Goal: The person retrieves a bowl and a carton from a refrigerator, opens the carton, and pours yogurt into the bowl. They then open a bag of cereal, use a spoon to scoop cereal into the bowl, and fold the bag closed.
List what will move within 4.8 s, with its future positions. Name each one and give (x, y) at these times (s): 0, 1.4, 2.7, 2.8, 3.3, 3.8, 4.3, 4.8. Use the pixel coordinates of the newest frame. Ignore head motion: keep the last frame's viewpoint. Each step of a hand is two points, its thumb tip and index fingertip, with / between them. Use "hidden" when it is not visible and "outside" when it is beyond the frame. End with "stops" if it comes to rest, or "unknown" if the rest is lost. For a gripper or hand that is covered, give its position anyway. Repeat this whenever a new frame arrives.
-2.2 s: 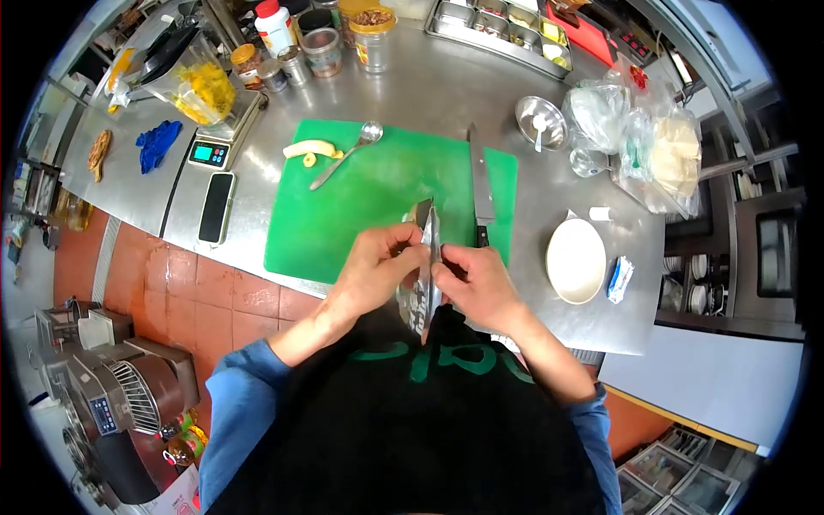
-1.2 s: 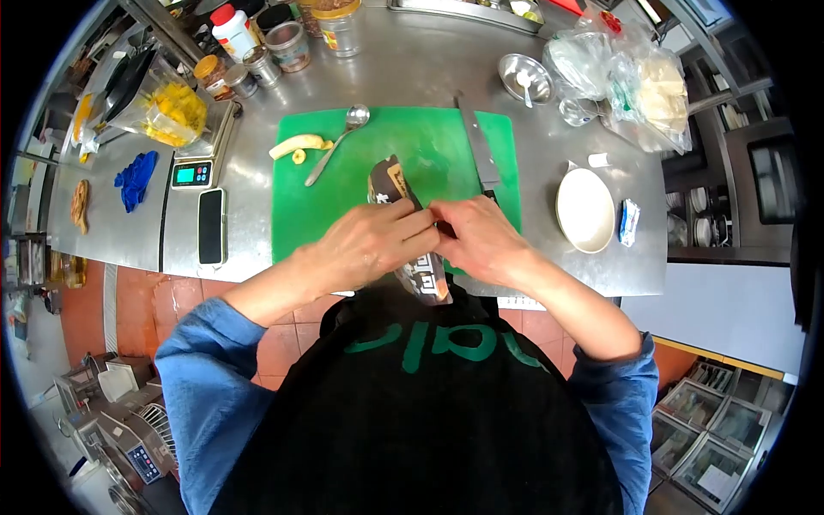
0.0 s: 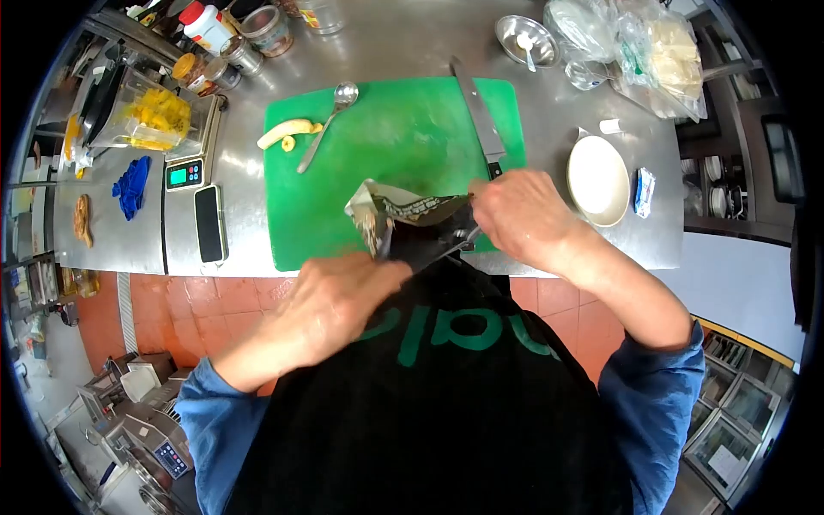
brown cereal bag: (412, 224) (461, 223) (538, 189) (535, 184) (516, 168) (484, 180) stops
long metal spoon with textured handle: hidden hidden (683, 214) (690, 210) (682, 195) (633, 181) (622, 181) (624, 198)
left hand: (376, 293)/(396, 263) (403, 206)/(408, 207) (495, 204)/(502, 194) (492, 200)/(497, 190) (472, 180)/(482, 177) (446, 207)/(455, 194) (452, 208)/(459, 197) unknown
right hand: (479, 211)/(491, 205) (474, 239)/(463, 215) (705, 214)/(688, 213) (711, 213)/(694, 211) (710, 208)/(695, 200) (655, 185)/(638, 184) (643, 187)/(629, 185) (641, 199)/(630, 197)

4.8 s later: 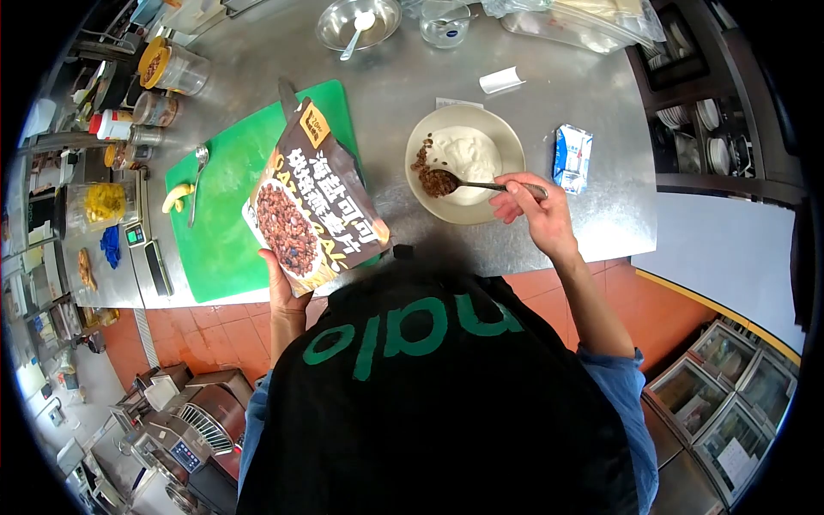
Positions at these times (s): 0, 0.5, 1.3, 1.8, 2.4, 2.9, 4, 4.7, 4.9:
long metal spoon with textured handle: (483, 185) (490, 199) (518, 206) (502, 210) (478, 177) (504, 159) (450, 148) (467, 210) (479, 222)
right hand: (513, 182)/(499, 181) (510, 201)/(499, 200) (535, 223)/(532, 212) (514, 221)/(511, 211) (489, 173)/(482, 175) (540, 143)/(530, 147) (453, 129)/(460, 141) (477, 225)/(479, 213) (490, 245)/(490, 229)

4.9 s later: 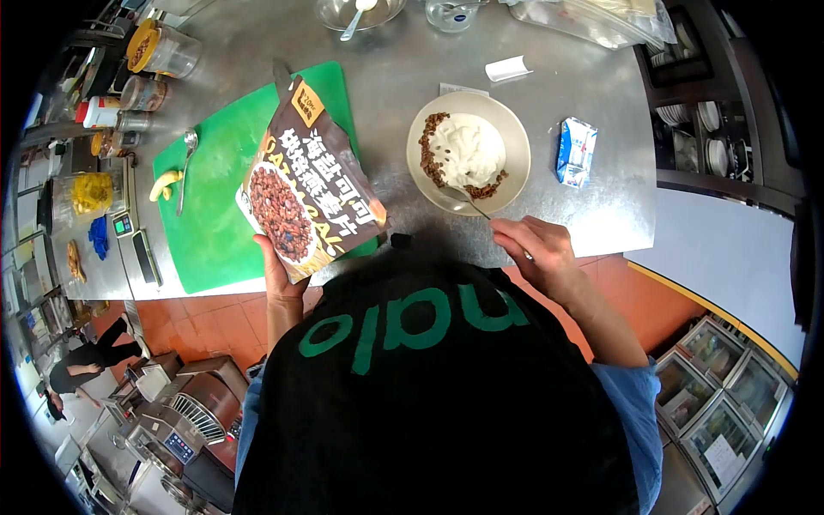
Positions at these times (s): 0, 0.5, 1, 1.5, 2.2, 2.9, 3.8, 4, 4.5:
brown cereal bag: hidden (312, 187) (333, 190) (351, 192) (378, 197) (348, 170) stops
long metal spoon with textured handle: (485, 216) (520, 222) (529, 184) (488, 195) (495, 201) (544, 137) (527, 134) (532, 145) (494, 128)
right hand: (496, 239)/(497, 223) (532, 247)/(531, 232) (627, 201)/(583, 190) (544, 193)/(505, 171) (512, 191)/(495, 205) (600, 146)/(577, 144) (576, 142)/(561, 140) (571, 157)/(559, 155) (537, 116)/(522, 120)

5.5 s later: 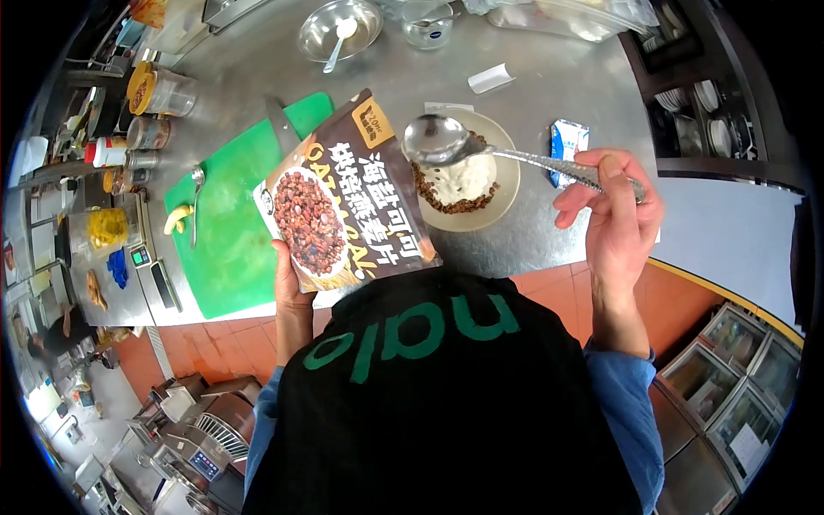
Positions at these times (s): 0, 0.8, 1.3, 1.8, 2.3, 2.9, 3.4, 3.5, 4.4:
brown cereal bag: (346, 202) (387, 254) (376, 197) (379, 181) hidden hidden hidden (369, 189) (369, 195)
long metal spoon with textured handle: (521, 157) (524, 191) (525, 212) (547, 192) (521, 189) (522, 221) (521, 200) (521, 199) (566, 198)
left hand: (272, 240)/(302, 217) (304, 247)/(339, 234) (295, 222)/(322, 207) (302, 203)/(324, 192) unknown
right hand: (614, 162)/(581, 164) (466, 284)/(461, 277) (584, 206)/(552, 209) (603, 208)/(579, 204) (557, 208)/(545, 204) (565, 246)/(549, 241) (568, 223)/(549, 219) (568, 222)/(549, 218) (639, 214)/(612, 215)

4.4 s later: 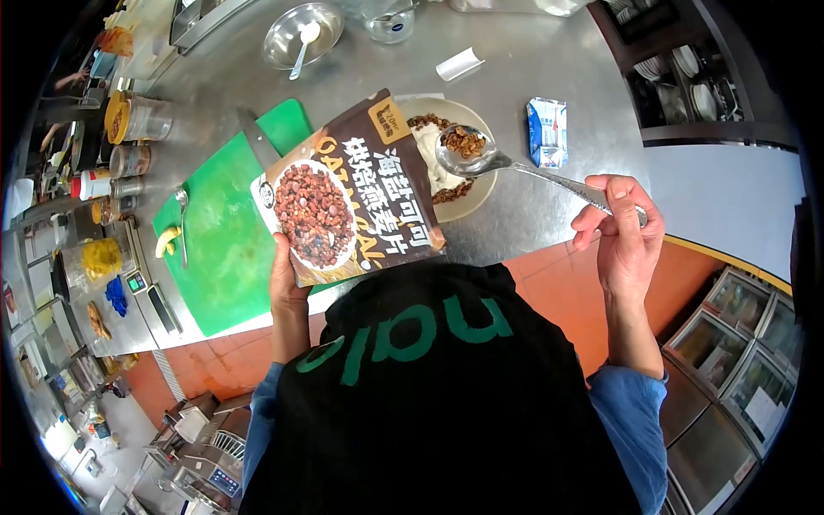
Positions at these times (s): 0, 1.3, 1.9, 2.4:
brown cereal bag: (348, 196) (383, 210) (354, 210) (331, 210)
long metal spoon with textured handle: (541, 175) (477, 221) (527, 145) (506, 159)
left hand: (275, 232)/(301, 213) (293, 228)/(323, 210) unknown
right hand: (620, 183)/(591, 187) (484, 225)/(459, 216) (607, 181)/(597, 164) (553, 170)/(538, 164)

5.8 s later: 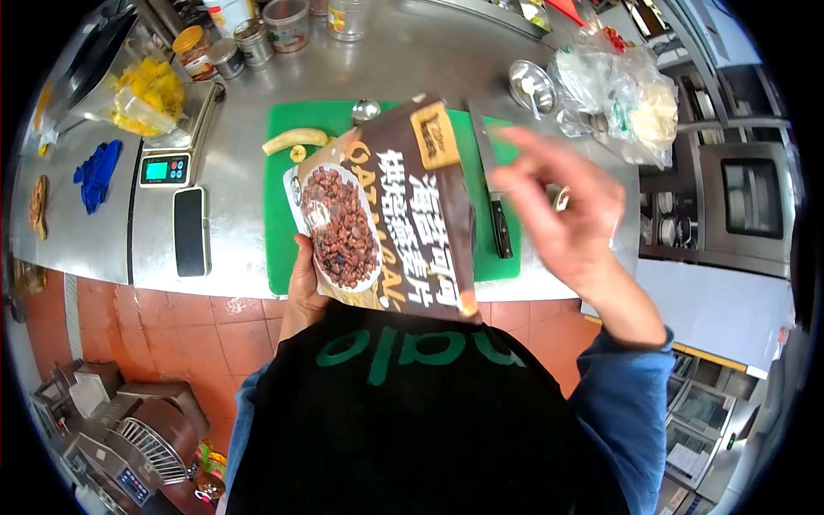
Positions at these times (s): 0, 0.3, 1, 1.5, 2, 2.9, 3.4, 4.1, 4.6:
brown cereal bag: (384, 214) (383, 202) (345, 257) (370, 262) (388, 263) (366, 233) (370, 246) (348, 214) (337, 282)
left hand: (298, 235)/(336, 212) (337, 256)/(348, 225) (402, 274)/(398, 264) (384, 273)/(378, 258) (370, 275)/(365, 265) (376, 273)/(358, 269) (344, 287)/(337, 274) (343, 270)/(338, 256) (301, 347)/(296, 317)
right hand: (508, 182)/(504, 139) (461, 240)/(461, 212) (468, 257)/(464, 247) (455, 261)/(447, 247) (451, 259)/(447, 247) (408, 265)/(399, 254) (460, 264)/(453, 254) (436, 237)/(424, 220) (436, 271)/(414, 271)

